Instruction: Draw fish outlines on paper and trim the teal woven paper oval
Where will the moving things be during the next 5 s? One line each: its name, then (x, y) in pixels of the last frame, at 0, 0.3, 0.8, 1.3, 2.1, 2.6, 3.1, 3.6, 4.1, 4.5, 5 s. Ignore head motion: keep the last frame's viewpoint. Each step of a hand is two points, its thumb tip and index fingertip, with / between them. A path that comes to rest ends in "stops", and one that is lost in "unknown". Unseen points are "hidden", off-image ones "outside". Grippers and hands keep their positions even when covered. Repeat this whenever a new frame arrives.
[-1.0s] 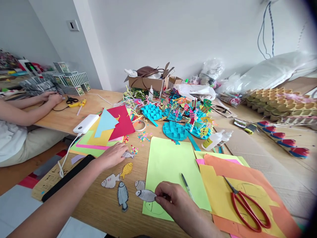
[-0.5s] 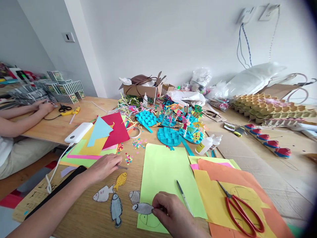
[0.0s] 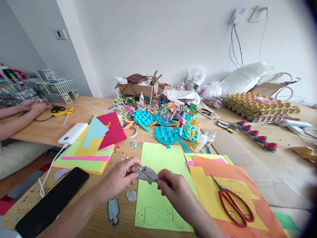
gray paper fish cutout: (151, 177) (149, 180) (146, 173) (156, 180) (153, 185) (152, 185) (151, 186) (148, 184) (146, 208) (155, 209) (153, 205)
blue-gray paper fish cutout: (113, 210) (113, 210) (113, 210) (113, 210) (114, 212) (113, 212) (129, 183) (143, 183) hidden hidden hidden
left hand: (137, 175)/(142, 170) (141, 174)/(146, 166) (138, 170)/(149, 166) (110, 197)/(126, 192) (105, 209)/(116, 209) (105, 209)/(112, 209) (130, 186)/(137, 177) (140, 187)/(149, 179) (137, 211)/(152, 208) (104, 196)/(112, 183) (99, 198)/(100, 193)
right hand: (159, 181)/(159, 186) (156, 185)/(154, 189) (152, 177)/(150, 184) (161, 182)/(162, 192) (155, 190)/(161, 198) (154, 191)/(160, 198) (158, 191)/(154, 192) (154, 186)/(149, 185) (151, 206)/(147, 213) (164, 209)/(161, 216) (163, 205)/(159, 212)

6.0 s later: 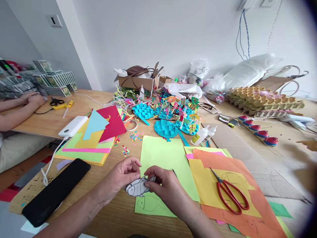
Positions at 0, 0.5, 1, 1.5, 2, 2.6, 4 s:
gray paper fish cutout: (145, 194) (145, 188) (145, 182) (139, 191) (158, 182) (156, 193) (152, 195)
white paper fish cutout: (137, 188) (140, 177) (146, 181) (138, 190) hidden hidden hidden
left hand: (142, 173)/(140, 167) (135, 169)/(141, 166) (140, 174)/(146, 175) (136, 173)/(138, 179) (120, 169)/(123, 161) (127, 184)/(134, 179) (123, 162)/(125, 163)
right hand: (146, 184)/(143, 178) (149, 177)/(147, 171) (145, 181)/(144, 184) (139, 189)/(141, 189) (162, 184)/(164, 194) (164, 193)/(165, 203) (156, 194)/(159, 203)

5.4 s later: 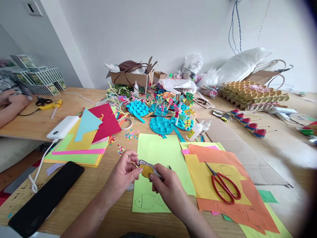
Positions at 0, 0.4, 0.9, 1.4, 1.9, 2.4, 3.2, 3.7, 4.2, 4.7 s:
gray paper fish cutout: (149, 168) (153, 173) (153, 174) (151, 168) (149, 170) (150, 167) (148, 173) (150, 171) (156, 171) (158, 172)
yellow paper fish cutout: (147, 172) (150, 177) (152, 178) (153, 170) (148, 175) hidden hidden hidden hidden hidden
small gray paper fish cutout: (130, 187) (129, 185) (119, 183) (143, 168) (147, 168) (150, 167) (146, 173) (148, 170) hidden hidden
left hand: (140, 167)/(136, 159) (126, 189)/(131, 187) (118, 187)/(116, 185) (145, 169)/(143, 163) (144, 169)/(148, 160) (147, 168)/(153, 158) (143, 170)/(148, 167) (145, 166)/(148, 164) (134, 124)/(134, 121) (136, 124)/(138, 119)
right hand: (150, 174)/(154, 182) (154, 180)/(158, 187) (155, 181)/(159, 188) (154, 176)/(154, 180) (150, 178)/(149, 180) (147, 172)/(148, 176) (145, 176)/(147, 177) (150, 174)/(151, 177) (156, 176)/(159, 179) (160, 177)/(161, 181)

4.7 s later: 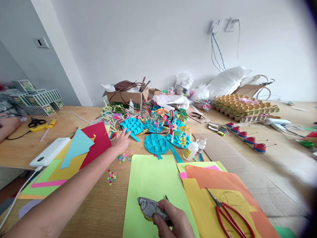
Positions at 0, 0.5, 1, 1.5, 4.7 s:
left hand: (130, 144)/(131, 138) (122, 151)/(127, 152) (125, 155)/(135, 152) (122, 157)/(131, 154) (122, 149)/(122, 145)
right hand: (153, 216)/(154, 220) (154, 219)/(155, 226) (152, 220)/(152, 227) unknown

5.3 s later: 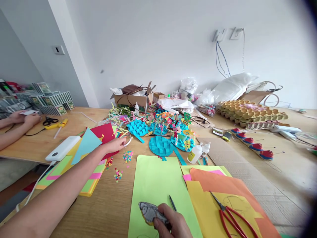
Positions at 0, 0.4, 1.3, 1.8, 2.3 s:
gray paper fish cutout: hidden (149, 213) (143, 146) stops
left hand: (126, 147)/(127, 144) (127, 151)/(128, 148) (128, 144)/(129, 142) (140, 144)/(141, 142) (139, 140)/(140, 141)

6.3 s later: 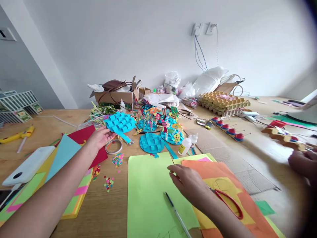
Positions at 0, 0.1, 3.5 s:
red-handled scissors: (229, 203) (229, 203) outside
right hand: (173, 173)/(167, 173) (182, 178)/(175, 177) outside

